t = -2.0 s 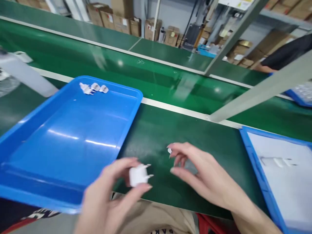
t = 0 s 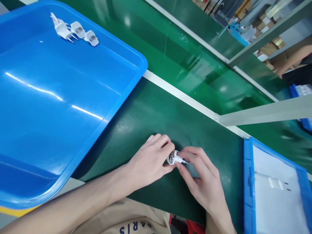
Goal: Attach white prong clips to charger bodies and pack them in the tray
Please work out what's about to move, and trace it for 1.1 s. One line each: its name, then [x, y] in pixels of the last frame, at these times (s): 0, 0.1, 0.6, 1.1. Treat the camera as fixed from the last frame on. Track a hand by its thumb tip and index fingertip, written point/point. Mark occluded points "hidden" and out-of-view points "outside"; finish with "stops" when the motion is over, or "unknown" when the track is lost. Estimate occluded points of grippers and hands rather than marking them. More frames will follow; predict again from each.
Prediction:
right hand: [179, 161]/[178, 157] [179, 160]/[177, 157] [191, 161]/[181, 154] [180, 160]/[176, 158]

